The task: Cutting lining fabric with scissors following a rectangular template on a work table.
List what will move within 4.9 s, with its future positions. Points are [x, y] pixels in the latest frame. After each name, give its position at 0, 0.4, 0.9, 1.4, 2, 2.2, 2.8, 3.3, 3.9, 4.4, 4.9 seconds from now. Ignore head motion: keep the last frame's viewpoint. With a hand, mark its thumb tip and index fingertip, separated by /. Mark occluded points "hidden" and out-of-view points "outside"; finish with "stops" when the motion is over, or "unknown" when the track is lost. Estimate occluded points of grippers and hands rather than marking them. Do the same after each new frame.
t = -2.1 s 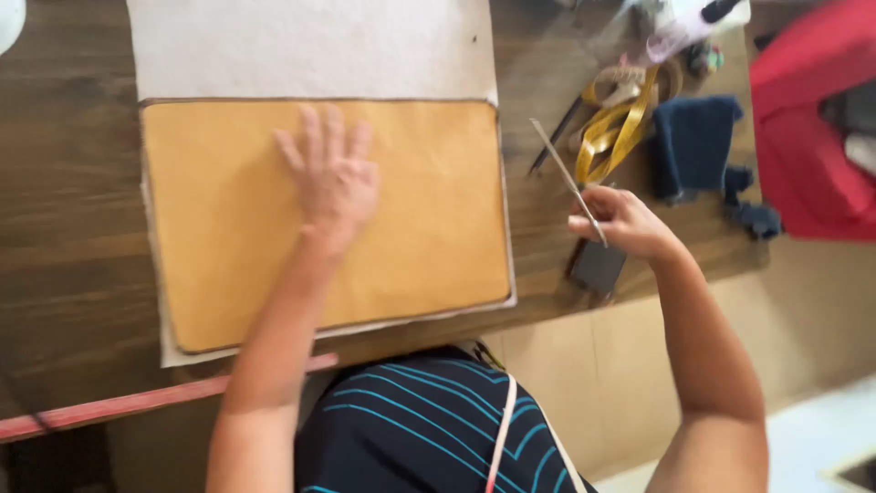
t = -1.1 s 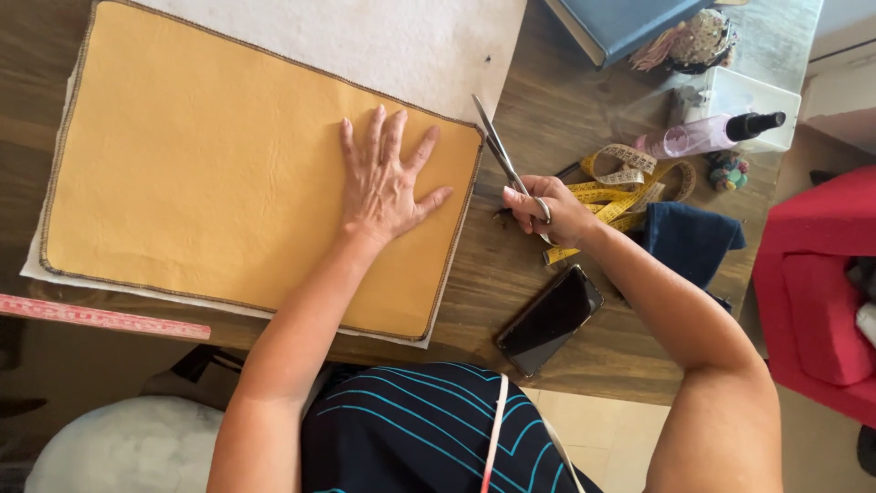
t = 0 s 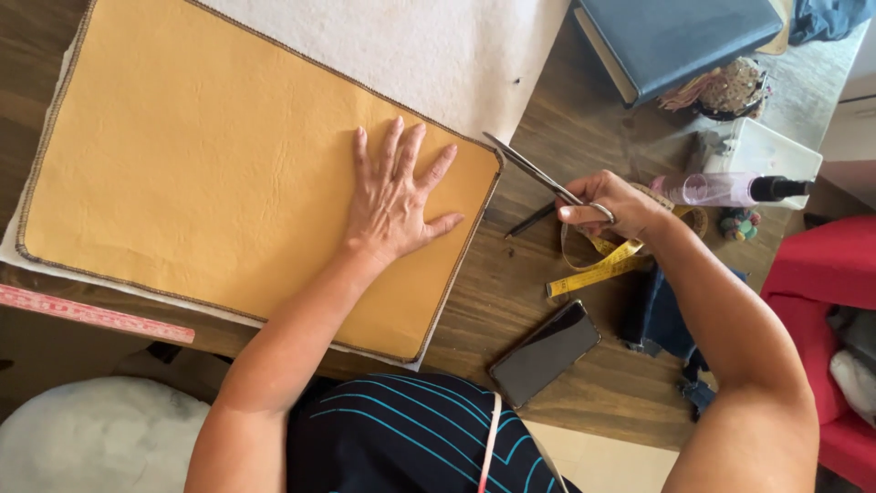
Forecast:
metal scissors: [550, 183] [537, 159] [543, 160] [519, 147] [517, 144] [520, 148] [498, 135] [493, 134] [472, 125] [453, 114] [435, 104]
left hand: [462, 216]/[451, 147] [464, 217]/[448, 139] [462, 217]/[434, 134] [468, 220]/[421, 126] [466, 213]/[413, 121] [465, 206]/[408, 121] [385, 108]/[338, 61] [382, 111]/[293, 43] [372, 105]/[292, 47] [361, 100]/[285, 50] [359, 97]/[285, 52]
right hand: [556, 217]/[563, 215] [548, 198]/[554, 194] [560, 201]/[560, 191] [531, 185]/[537, 183] [533, 182]/[537, 180] [537, 188]/[544, 181] [515, 162]/[531, 170] [516, 166]/[531, 168] [486, 161]/[505, 162] [473, 151]/[496, 144] [448, 138]/[460, 132]

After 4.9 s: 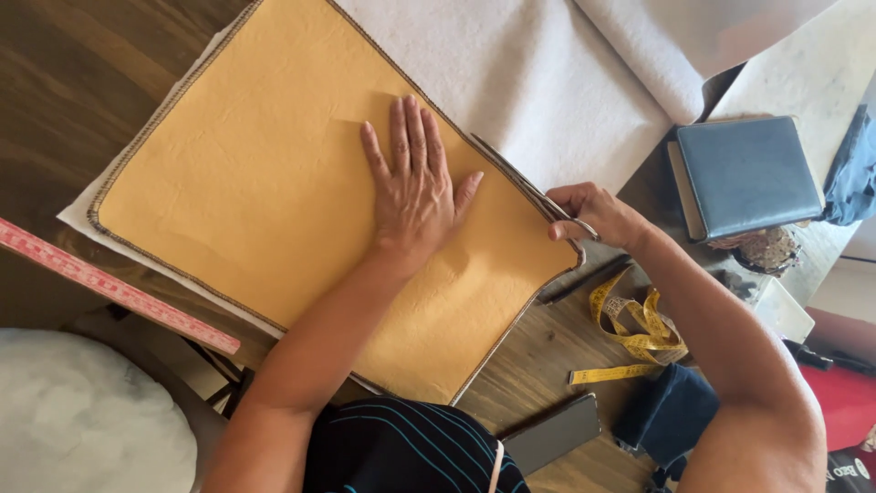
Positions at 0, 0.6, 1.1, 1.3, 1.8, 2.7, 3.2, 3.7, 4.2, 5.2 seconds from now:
metal scissors: [538, 194] [517, 180] [501, 169] [498, 166] [483, 145] [449, 114] [435, 96] [421, 86] [399, 64] [350, 17]
left hand: [480, 172]/[429, 111] [479, 173]/[428, 112] [479, 173]/[426, 113] [480, 173]/[425, 111] [478, 173]/[420, 111] [457, 168]/[413, 106] [438, 169]/[390, 101] stops
right hand: [545, 232]/[547, 223] [526, 217]/[526, 211] [503, 207]/[510, 206] [503, 209]/[514, 201] [497, 186]/[509, 184] [466, 157]/[480, 155] [459, 136]/[470, 137] [443, 129]/[459, 129] [424, 106]/[443, 106] [383, 62]/[411, 67]

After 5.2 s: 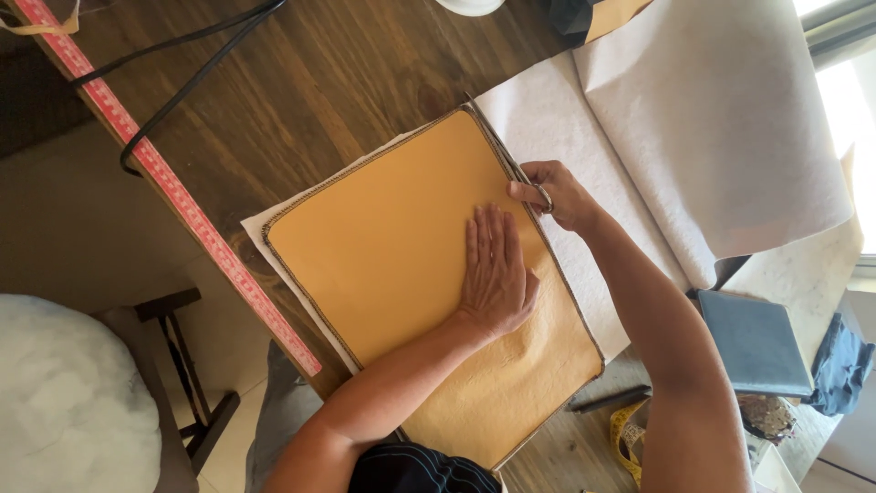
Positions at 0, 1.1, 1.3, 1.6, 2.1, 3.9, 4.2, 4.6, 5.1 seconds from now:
metal scissors: [509, 159] [572, 197] [616, 278] [609, 279] hidden [631, 296] stops
yellow rectangular template with stitched edge: [441, 285] [441, 285] [441, 285] [441, 285] [414, 279] hidden outside outside outside
white and yellow rectangular fabric piece: hidden [260, 237] [260, 237] [260, 237] [260, 237] [342, 244] [384, 280] [377, 290] [700, 353]
left hand: [527, 275]/[509, 215] [534, 277]/[512, 217] [531, 280]/[524, 233] [418, 321]/[415, 332] [285, 234]/[261, 207] [253, 304]/[306, 329] [291, 343]/[339, 363] [280, 273]/[291, 276] unknown
right hand: [501, 187]/[518, 195] [549, 238]/[573, 221] [596, 300]/[614, 287] [624, 298]/[620, 279] [569, 460]/[577, 445] unknown

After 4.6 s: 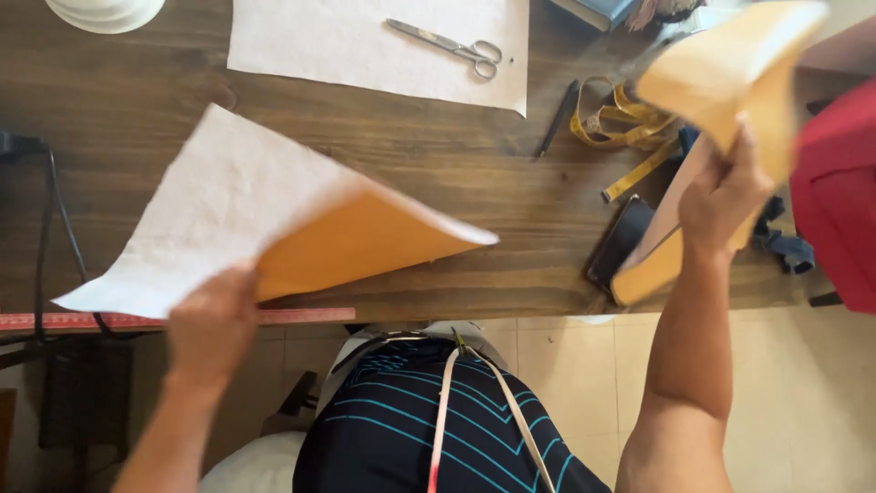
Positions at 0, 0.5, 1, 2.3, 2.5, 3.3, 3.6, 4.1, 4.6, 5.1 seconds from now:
metal scissors: [452, 45] [452, 45] [452, 45] [452, 45] [452, 45] [449, 193] [566, 129] [586, 159] stops
yellow rectangular template with stitched edge: [712, 130] [766, 180] [674, 167] [674, 167] [674, 167] [674, 167] [674, 167] [674, 167] [701, 182] [707, 166]
large white-backed fabric sheet: [376, 48] [376, 48] [376, 48] outside [375, 16] [365, 148] [376, 173] stops
white and yellow rectangular fabric piece: [274, 219] [512, 22] outside [659, 28] stops
right hand: [716, 147]/[733, 115] [756, 270]/[777, 262] [819, 210]/[870, 197] [491, 100]/[484, 90] [488, 147]/[484, 143] [469, 220]/[469, 206] [571, 169]/[581, 158] [619, 222]/[650, 194] [641, 220]/[644, 211] [728, 218]/[728, 202]

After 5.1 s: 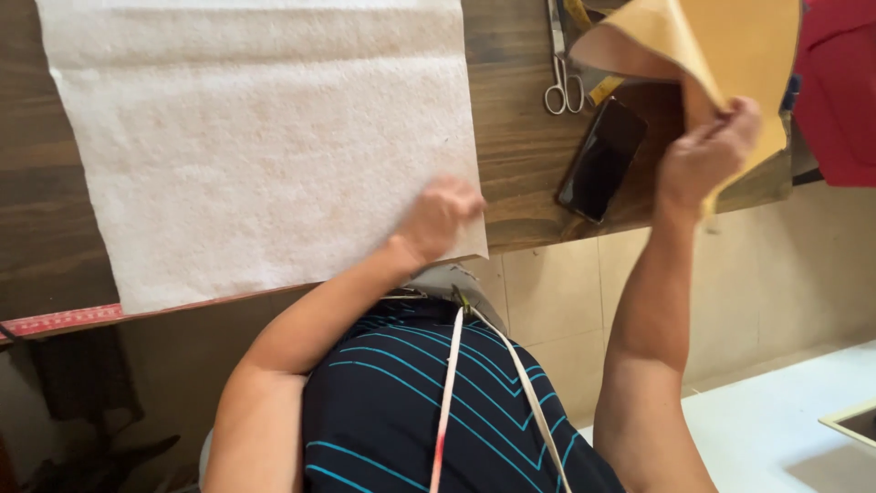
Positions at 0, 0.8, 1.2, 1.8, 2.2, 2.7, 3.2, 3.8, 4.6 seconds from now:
yellow rectangular template with stitched edge: [712, 75] [301, 264] [249, 216] [211, 199] [144, 235] [207, 223] [249, 195] [239, 221] [169, 245]
left hand: [484, 224]/[482, 208] [224, 95]/[346, 112] [192, 73]/[181, 61] [130, 132]/[56, 97] [94, 178]/[52, 137] [134, 206]/[119, 217] [102, 206]/[96, 227] [95, 195]/[92, 220] [125, 182]/[97, 209]
right hand: [725, 121]/[726, 102] [382, 331]/[337, 315] [454, 240]/[486, 202] [438, 226]/[467, 226] [512, 135]/[529, 122] [477, 82]/[493, 71] [457, 64]/[475, 64] [466, 95]/[473, 98] [465, 92]/[472, 96]

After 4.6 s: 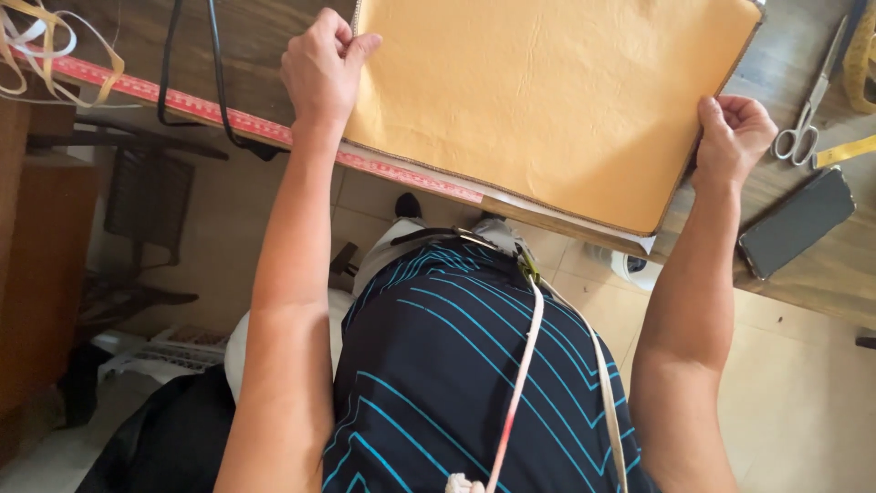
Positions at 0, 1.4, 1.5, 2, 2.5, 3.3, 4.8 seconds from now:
yellow rectangular template with stitched edge: [541, 93] [537, 57] [538, 56] [516, 72] [525, 64] [524, 68] [522, 80]
left hand: [377, 36]/[344, 48] [358, 42]/[351, 47] [360, 45]/[350, 43] [365, 25]/[352, 27] [362, 15]/[347, 13] [358, 12]/[336, 21] [357, 26]/[337, 28]
right hand: [707, 97]/[712, 104] [706, 112]/[712, 112] [708, 115]/[714, 113] [686, 142]/[691, 136] [675, 166]/[675, 171] [684, 173]/[677, 174] [661, 181]/[679, 200]

